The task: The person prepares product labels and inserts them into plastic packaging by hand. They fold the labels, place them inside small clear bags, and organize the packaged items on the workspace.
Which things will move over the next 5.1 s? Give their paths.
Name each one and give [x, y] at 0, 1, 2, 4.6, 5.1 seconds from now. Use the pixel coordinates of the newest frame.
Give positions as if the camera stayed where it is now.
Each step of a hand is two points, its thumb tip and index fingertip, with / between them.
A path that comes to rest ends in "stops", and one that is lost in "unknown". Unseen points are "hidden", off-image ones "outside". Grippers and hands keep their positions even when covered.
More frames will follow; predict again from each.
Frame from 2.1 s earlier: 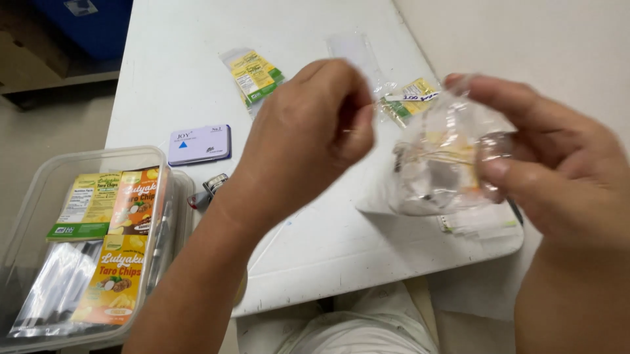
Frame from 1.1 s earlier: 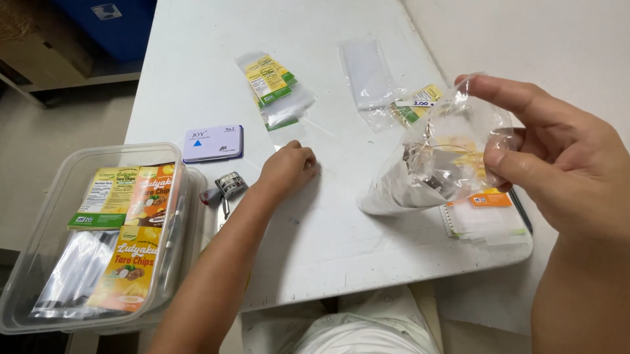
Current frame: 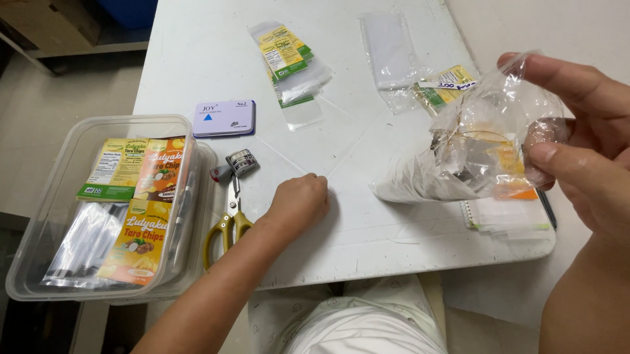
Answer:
clear plastic bag of paper scraps: [468, 149] [484, 143] [469, 145] [344, 14] [344, 14]
left hand: [315, 197]/[312, 200] [479, 110]/[481, 99] [426, 254]/[423, 250] unknown
right hand: [542, 150]/[524, 62] [532, 145]/[525, 65] [535, 144]/[526, 64] [258, 67]/[293, 39] [271, 94]/[301, 64]

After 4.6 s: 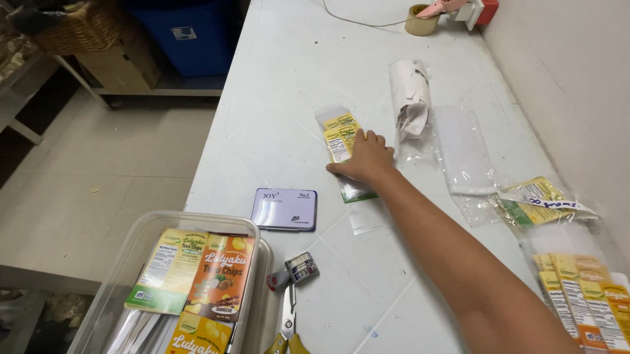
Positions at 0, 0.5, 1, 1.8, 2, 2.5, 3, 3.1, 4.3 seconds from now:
stack of clear bags with yellow-green labels: [345, 152] [341, 163] [340, 171] [363, 323] [354, 337] outside outside outside [393, 255]
right hand: [324, 162]/[361, 132] [335, 191]/[367, 159] [333, 201]/[367, 173] outside/[382, 305] outside/[411, 326] outside/[403, 336] outside/[419, 352] outside [468, 279]/[453, 251]

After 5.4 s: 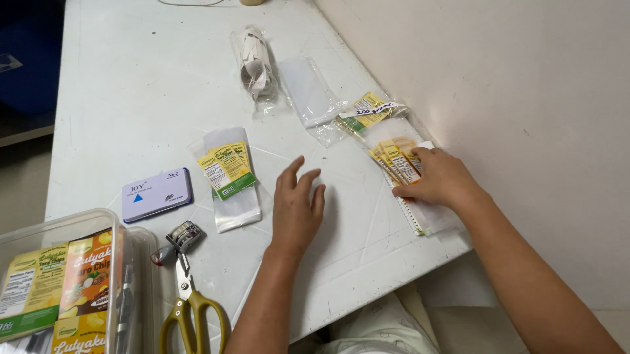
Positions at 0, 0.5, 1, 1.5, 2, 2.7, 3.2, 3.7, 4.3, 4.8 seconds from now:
stack of clear bags with yellow-orange labels: [411, 169] [403, 170] [409, 145] [396, 160] [252, 179] [245, 192] [258, 192] [258, 186] [299, 180] [277, 162]
left hand: [319, 187]/[316, 172] [320, 195]/[323, 183] [318, 195]/[321, 184] [338, 199]/[331, 177] [281, 184]/[258, 154] [267, 194]/[240, 148] [280, 199]/[261, 147] [314, 213]/[294, 157] [320, 219]/[334, 203] [247, 182]/[215, 168]
right hand: [394, 192]/[416, 153] [386, 190]/[413, 155] [413, 173]/[421, 149] [390, 171]/[385, 152] [288, 238]/[286, 182] [325, 216]/[322, 199] [314, 221]/[317, 194] [322, 216]/[306, 203] [309, 175]/[301, 162] [267, 155]/[275, 145]

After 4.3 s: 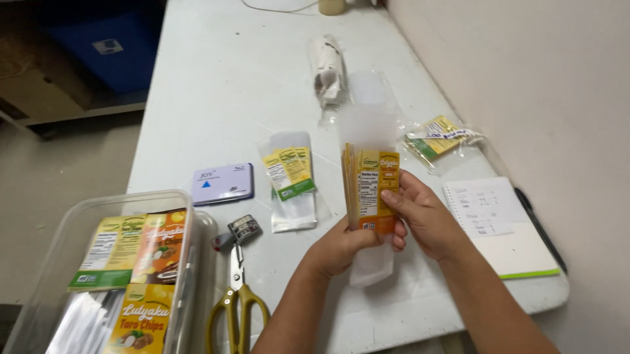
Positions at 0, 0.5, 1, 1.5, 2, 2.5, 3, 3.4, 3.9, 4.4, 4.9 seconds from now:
stack of clear bags with yellow-green labels: [290, 179] [285, 166] [287, 166] [287, 170] [280, 159] stops
stack of clear bags with yellow-orange labels: [371, 194] [343, 169] [335, 166] [329, 169] [317, 152] stops
stack of orange-brown taro chips labels: [161, 247] [161, 247] [161, 247] [161, 247] [161, 247] [161, 247] [178, 235] [172, 237] [168, 241] [185, 207] [336, 246]
left hand: [387, 238]/[403, 223] [312, 184]/[284, 165] [314, 201]/[291, 179] [312, 225]/[297, 186] [309, 206]/[292, 173] [253, 239]/[231, 200] [182, 257]/[160, 235] [187, 260]/[152, 223] [164, 237]/[156, 213] [178, 197]/[150, 186] [319, 235]/[302, 229]
right hand: [382, 191]/[373, 175] [334, 161]/[341, 152] [333, 159]/[345, 147] [327, 177]/[343, 147] [315, 161]/[330, 138] [289, 239]/[276, 212] [293, 256]/[282, 245] [295, 256]/[283, 247] [296, 254]/[284, 246] [299, 241]/[290, 219] [352, 239]/[320, 243]

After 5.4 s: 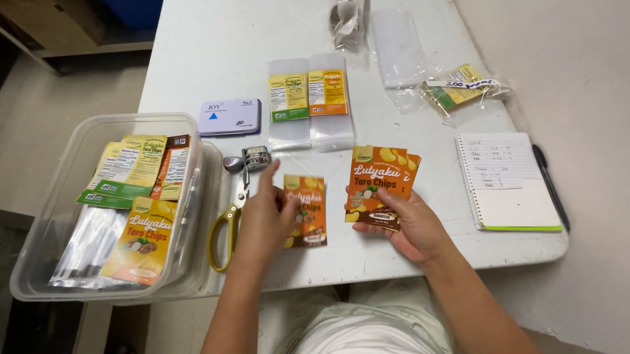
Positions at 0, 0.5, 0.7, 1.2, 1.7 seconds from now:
stack of orange-brown taro chips labels: [380, 188] [377, 202] [377, 204] [389, 197] [381, 207]
single orange-brown taro chips label: [304, 211] [318, 245] stops
single orange-brown taro chips label: [376, 182] [351, 196] [354, 200] [312, 213] [312, 183]
single orange-brown taro chips label: hidden hidden hidden [374, 193] [353, 200]
left hand: [292, 204]/[274, 164] [335, 199]/[332, 203] [328, 197]/[330, 194] [299, 207]/[293, 188] [333, 199]/[331, 206]
right hand: [383, 190]/[370, 183] [371, 197]/[350, 194] [370, 198]/[352, 197] [384, 196]/[368, 190] [376, 204]/[353, 198]

